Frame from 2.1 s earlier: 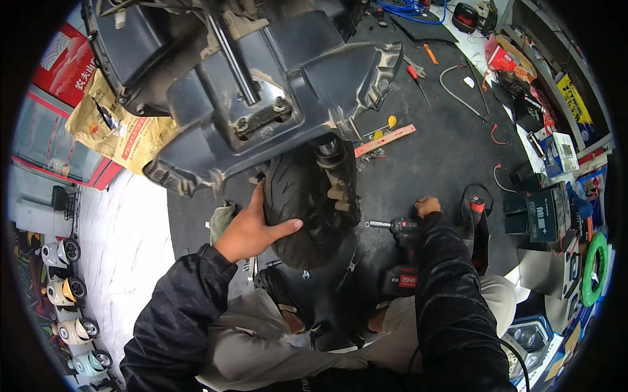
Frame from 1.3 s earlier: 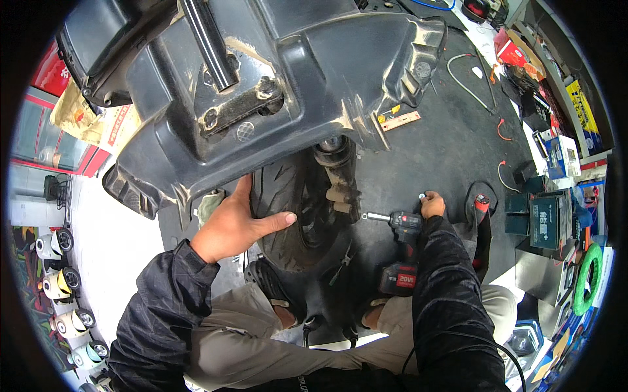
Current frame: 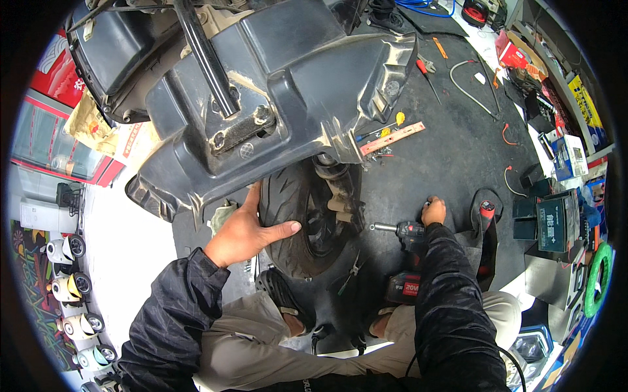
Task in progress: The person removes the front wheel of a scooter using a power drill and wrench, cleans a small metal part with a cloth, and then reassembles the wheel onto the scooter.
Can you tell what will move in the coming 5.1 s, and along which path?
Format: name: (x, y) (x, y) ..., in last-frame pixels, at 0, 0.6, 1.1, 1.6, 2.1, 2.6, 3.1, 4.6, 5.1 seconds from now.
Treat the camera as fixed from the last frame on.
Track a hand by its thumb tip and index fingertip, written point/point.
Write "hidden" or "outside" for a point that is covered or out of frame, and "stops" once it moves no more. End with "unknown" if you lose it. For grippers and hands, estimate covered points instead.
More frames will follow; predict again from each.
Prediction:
black scooter front wheel: (299, 218) (299, 219) (297, 219) (301, 229) (295, 234) (284, 231) (284, 231) (284, 231) (317, 212)
long steel axle bolt: hidden hidden hidden hidden hidden hidden hidden (298, 203) (299, 220)
white cigarette: hidden hidden hidden (499, 97) hidden (493, 192) outside (369, 388) (369, 388)
scooter front fork with black fender: (250, 127) (250, 127) (250, 127) (250, 127) (250, 127) (250, 127) (250, 127) (250, 127) (278, 117)
left hand: (297, 229)/(258, 179) (296, 231)/(256, 184) (298, 229)/(260, 176) (304, 213)/(273, 167) (306, 219)/(276, 170) (266, 228)/(257, 201) (267, 279)/(265, 266) (296, 204)/(298, 216) (301, 217)/(304, 231)
right hand: (425, 203)/(429, 199) (367, 227)/(366, 223) (405, 206)/(406, 205) (455, 106)/(443, 124) unknown

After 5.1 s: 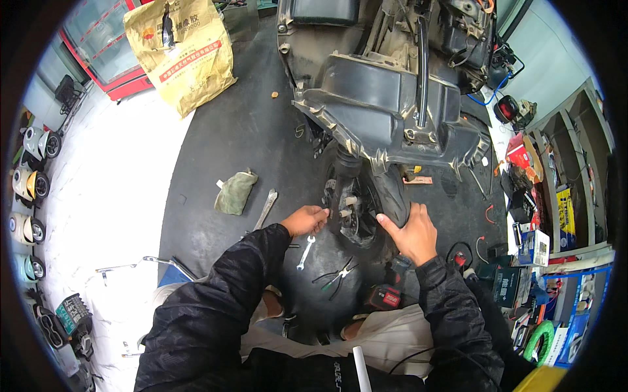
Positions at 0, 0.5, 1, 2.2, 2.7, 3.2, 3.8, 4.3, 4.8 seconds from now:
black scooter front wheel: (378, 206) (377, 202) (371, 198) (362, 201) stops
long steel axle bolt: (325, 212) (319, 218) (312, 218) (287, 201) (299, 204) (298, 207) (290, 198) (284, 212) (292, 213)
left hand: (328, 210)/(324, 223) (320, 212)/(317, 225) (307, 221)/(303, 233) (294, 200)/(289, 208) (306, 203)/(295, 216) (307, 208)/(293, 215) (297, 202)/(289, 209) (297, 198)/(297, 208) (303, 205)/(296, 223)
right hand: (380, 219)/(410, 211) (383, 213)/(410, 208) (382, 212)/(408, 200) (325, 280)/(324, 278) (339, 283)/(348, 275) (348, 277)/(360, 269) (344, 285)/(345, 283) (357, 286)/(364, 277) (361, 286)/(368, 279)

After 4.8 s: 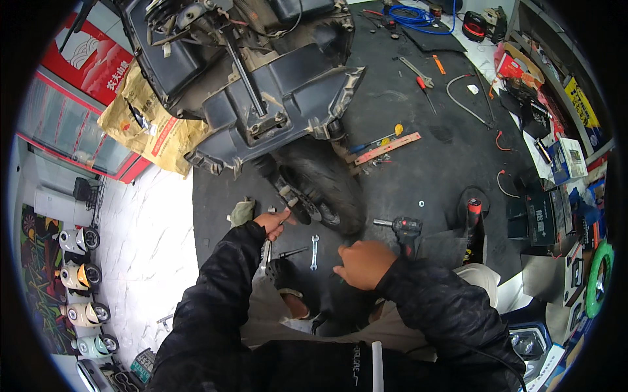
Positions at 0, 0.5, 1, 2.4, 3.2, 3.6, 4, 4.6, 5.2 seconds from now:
black scooter front wheel: (324, 191) (324, 191) (324, 191) (324, 191) (328, 191) (327, 192) (334, 200) (328, 218) (328, 210)
long steel axle bolt: (282, 221) (278, 231) (282, 225) (326, 273) (343, 279) (340, 284) (334, 287) (352, 263) (371, 219)
left hand: (288, 211)/(289, 229) (292, 210)/(296, 220) (291, 212)/(290, 234) (316, 282)/(318, 281) (326, 214)/(351, 199) (336, 220)/(354, 208) (335, 224)/(354, 219) (312, 258)/(340, 254) (312, 254)/(345, 250)
right hand: (337, 272)/(348, 263) (335, 271)/(345, 264) (332, 269)/(341, 262) (323, 296)/(325, 291) (345, 285)/(348, 287) (344, 288)/(347, 288) (338, 293)/(341, 292) (369, 255)/(379, 255) (358, 221)/(360, 207)

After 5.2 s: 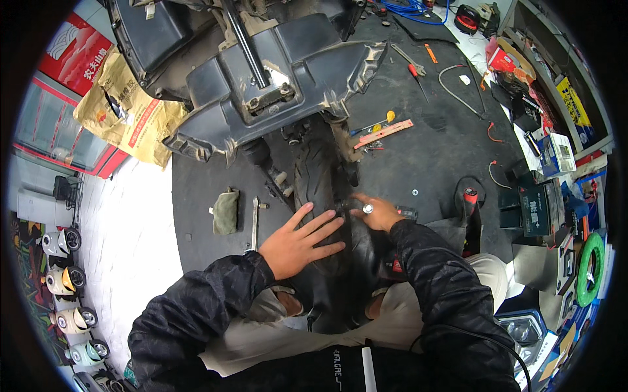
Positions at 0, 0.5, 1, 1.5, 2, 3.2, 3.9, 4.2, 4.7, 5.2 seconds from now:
black scooter front wheel: (324, 201) (322, 202) (326, 208) (342, 191) stops
long steel axle bolt: (366, 209) (362, 212) (393, 193) (356, 271) (350, 306) (325, 272) (331, 282) (323, 283) stops
green cloth rag: (226, 212) (226, 212) (226, 212) (226, 212) (226, 212) hidden (229, 207) (231, 206) (219, 215) (262, 224)
small metal spacer sleeve: (345, 206) (345, 203) (371, 192) (334, 251) (270, 291) (155, 215) hidden hidden hidden hidden
left hand: (309, 250)/(345, 244) (308, 250)/(345, 242) (326, 257)/(345, 240) (305, 256)/(329, 248) (260, 311)/(275, 275) (145, 233)/(158, 207) (248, 220)/(244, 217) (238, 214)/(233, 216) (216, 218)/(214, 222) (228, 268)/(242, 249)
right hand: (353, 211)/(354, 197) (347, 208)/(349, 199) (372, 196)/(375, 186) (340, 265)/(337, 228) (332, 292)/(340, 271) (341, 278)/(341, 270) (350, 286)/(355, 279) (346, 278)/(352, 268) (313, 263)/(315, 242) (281, 207)/(276, 180)

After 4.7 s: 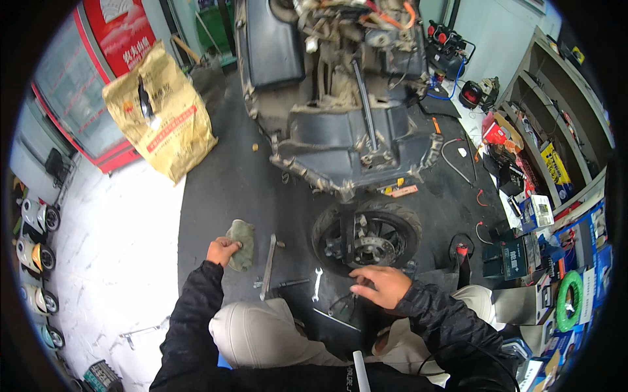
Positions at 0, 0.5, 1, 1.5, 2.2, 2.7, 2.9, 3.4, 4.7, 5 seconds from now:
green cloth rag: (240, 244) (339, 245) (350, 264) (361, 281) (360, 257) (387, 239) (372, 260) (382, 246) (386, 252) (375, 254)
small metal spacer sleeve: hidden hidden (335, 265) (345, 284) (348, 282) (352, 270) (349, 268) (351, 263) (335, 263) (322, 254)
left hand: (239, 246)/(233, 250) (329, 279)/(336, 265) (341, 280)/(342, 264) (347, 285)/(350, 276) (349, 289)/(350, 269) (350, 279)/(352, 260) (347, 280)/(351, 256) (343, 268)/(356, 256) (334, 277)/(334, 247) (319, 267)/(313, 236)
right hand: (354, 291)/(354, 274) (361, 237)/(347, 218) (357, 303)/(362, 249) (375, 281)/(372, 258) (365, 286)/(374, 247) (391, 251)/(407, 219) (375, 282)/(396, 241) (388, 262)/(409, 223) (425, 254)/(405, 219) (398, 261)/(387, 220)

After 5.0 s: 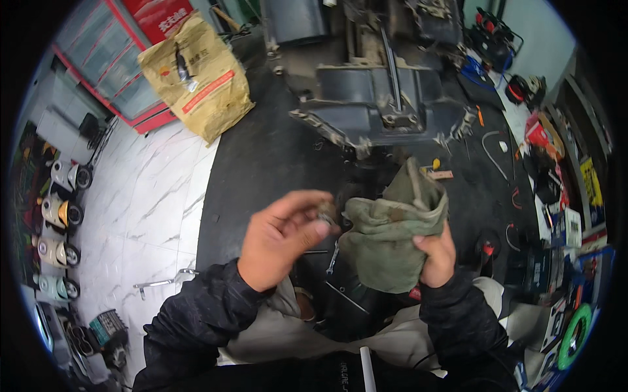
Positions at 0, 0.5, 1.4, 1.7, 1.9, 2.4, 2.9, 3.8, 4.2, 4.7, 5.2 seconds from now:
green cloth rag: (392, 230) (265, 161) (334, 203) (342, 227) (356, 238) (395, 200) (374, 220) (358, 226) (383, 210) (357, 231) (354, 250)
small metal spacer sleeve: (327, 214) (174, 160) (294, 207) (311, 212) (322, 216) (348, 224) (339, 210) (340, 205) (341, 202) (351, 225) hidden
left hand: (320, 227)/(322, 194) (174, 162)/(171, 153) (285, 208)/(290, 178) (336, 238)/(334, 185) (339, 248)/(345, 190) (340, 234)/(331, 165) (331, 219)/(331, 177) (341, 218)/(343, 211) (327, 201)/(338, 193) (347, 225)/(346, 218) (341, 241)/(343, 233)
right hand: (413, 239)/(409, 192) (281, 162)/(268, 131) (357, 229)/(345, 178) (362, 240)/(333, 211) (373, 245)/(345, 227) (414, 199)/(403, 170) (409, 203)/(394, 177) (367, 231)/(353, 202) (400, 210)/(388, 177) (370, 238)/(355, 208) (367, 254)/(352, 231)

